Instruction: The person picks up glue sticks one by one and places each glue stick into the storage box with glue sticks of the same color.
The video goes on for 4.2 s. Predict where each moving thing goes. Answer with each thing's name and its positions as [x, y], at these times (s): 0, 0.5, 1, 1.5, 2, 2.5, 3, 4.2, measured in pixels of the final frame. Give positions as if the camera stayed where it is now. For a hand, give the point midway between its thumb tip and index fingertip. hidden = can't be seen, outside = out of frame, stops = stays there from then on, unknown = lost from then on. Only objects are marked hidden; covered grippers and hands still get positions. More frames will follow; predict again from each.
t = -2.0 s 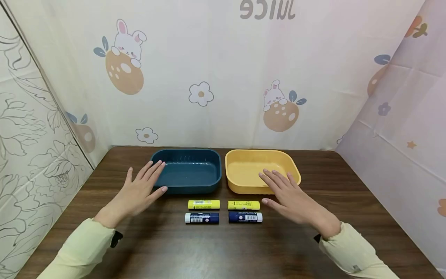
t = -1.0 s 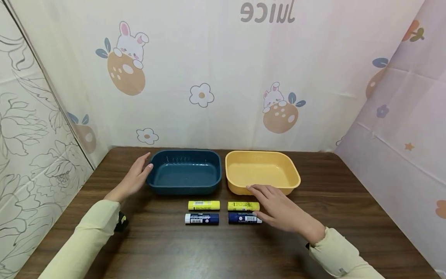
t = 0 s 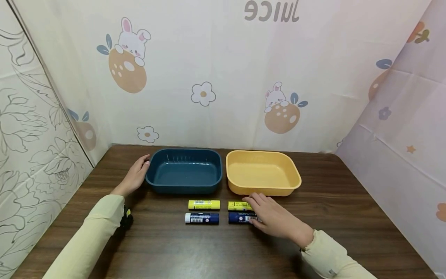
dark blue glue stick: [243, 219] [243, 219] [243, 218] [243, 217] [242, 217] [242, 217] [242, 212] [234, 184]
right hand: [252, 211] [255, 213] [255, 219] [255, 220] [255, 219] [254, 218] [253, 213] [245, 186]

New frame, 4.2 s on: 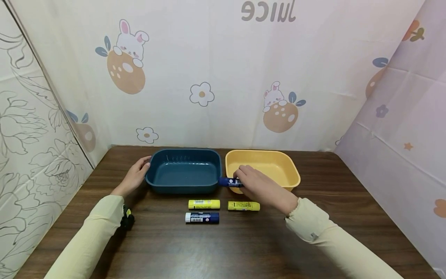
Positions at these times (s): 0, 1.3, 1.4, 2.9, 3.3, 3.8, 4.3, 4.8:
dark blue glue stick: [233, 183] [210, 162] [207, 162] [200, 167] stops
right hand: [244, 185] [222, 163] [219, 162] [210, 166] [208, 166] [208, 166] [211, 163] [228, 170]

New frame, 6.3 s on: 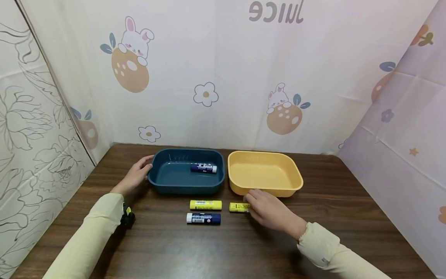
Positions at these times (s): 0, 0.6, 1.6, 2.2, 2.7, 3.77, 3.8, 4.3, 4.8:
yellow glue stick: [242, 208] [245, 208] [245, 207] [248, 199] [255, 183] [265, 156] [264, 156] [266, 155] [268, 161]
right hand: [253, 207] [257, 210] [257, 209] [262, 202] [267, 185] [277, 160] [277, 159] [280, 158] [281, 165]

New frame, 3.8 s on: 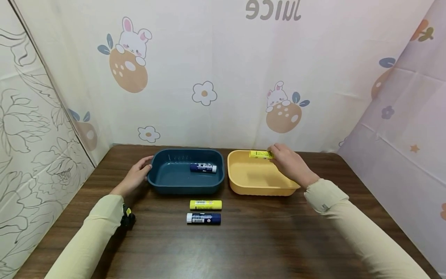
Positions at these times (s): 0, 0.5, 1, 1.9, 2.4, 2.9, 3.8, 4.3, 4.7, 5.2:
yellow glue stick: [262, 155] [265, 154] [266, 160] [268, 168] stops
right hand: [277, 158] [279, 157] [280, 163] [281, 170] [281, 169] [284, 163] [261, 168] [242, 183] [228, 198] [216, 211]

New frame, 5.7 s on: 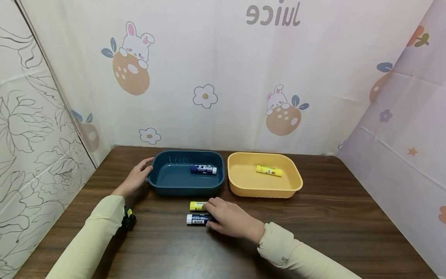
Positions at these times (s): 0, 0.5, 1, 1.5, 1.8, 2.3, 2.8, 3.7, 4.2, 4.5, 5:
dark blue glue stick: [201, 220] [201, 220] [201, 220] [200, 220] [199, 214] [200, 201] [204, 186] [201, 163] [200, 163] [199, 167] [198, 171]
right hand: [211, 219] [209, 222] [210, 221] [209, 220] [210, 214] [210, 202] [215, 187] [212, 164] [210, 164] [209, 167] [207, 171]

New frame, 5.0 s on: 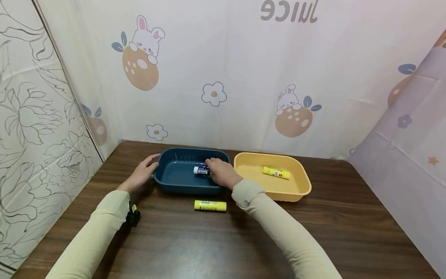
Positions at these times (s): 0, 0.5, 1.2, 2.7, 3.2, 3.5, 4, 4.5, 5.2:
yellow glue stick: [210, 205] [210, 205] [210, 205] [210, 205] [210, 205] [207, 206] [208, 208] [211, 206] [230, 194]
right hand: [214, 171] [214, 171] [218, 170] [222, 208] [219, 208] [218, 208] [217, 209] [221, 207] [242, 196]

